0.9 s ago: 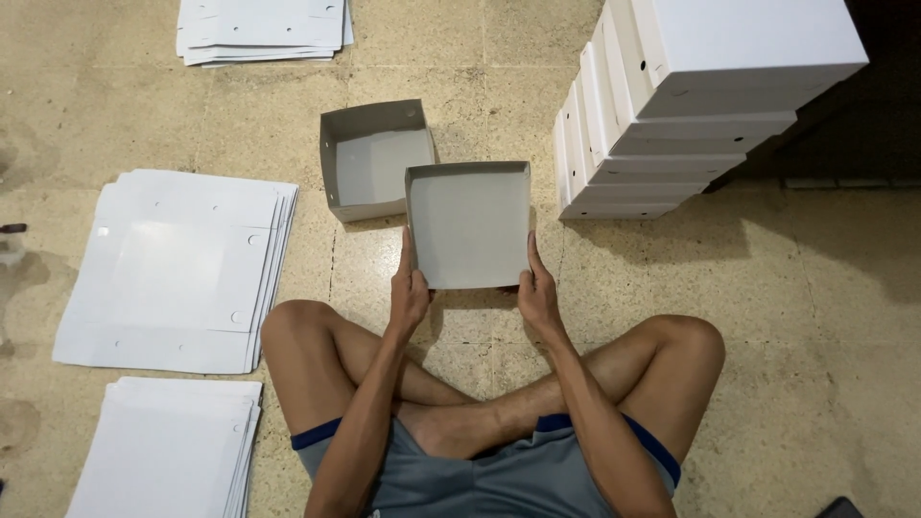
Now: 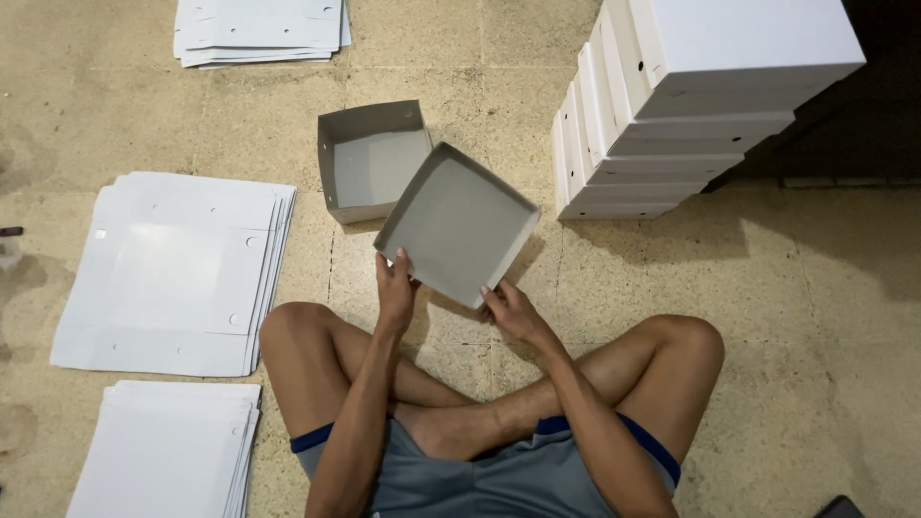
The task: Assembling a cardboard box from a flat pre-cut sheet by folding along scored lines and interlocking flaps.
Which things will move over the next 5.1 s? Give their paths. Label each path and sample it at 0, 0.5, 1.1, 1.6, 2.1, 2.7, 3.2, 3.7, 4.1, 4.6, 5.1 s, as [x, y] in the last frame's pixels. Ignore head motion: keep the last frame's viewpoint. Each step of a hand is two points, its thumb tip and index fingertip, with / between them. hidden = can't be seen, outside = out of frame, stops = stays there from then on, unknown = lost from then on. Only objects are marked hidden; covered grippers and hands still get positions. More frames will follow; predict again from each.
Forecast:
shallow grey cardboard box lid: [458, 224] [453, 265] [485, 242] [481, 232] [477, 229] [477, 226] [477, 226] [479, 226] [485, 224] [493, 226] [502, 221]
left hand: [401, 247]/[389, 238] [393, 249]/[389, 240] [443, 269]/[424, 245] [442, 264]/[420, 245] [429, 262]/[416, 244] [426, 261]/[417, 242] [427, 259]/[417, 241] [426, 257]/[421, 245] [433, 261]/[428, 252] [413, 251]/[415, 242] [386, 217]/[392, 201]
right hand: [483, 290]/[480, 293] [519, 265]/[518, 242] [540, 267]/[544, 247] [524, 274]/[540, 241] [520, 263]/[527, 238] [535, 259]/[533, 238] [529, 261]/[528, 241] [530, 259]/[531, 245] [540, 258]/[541, 243] [556, 257]/[551, 240] [573, 254]/[565, 240]

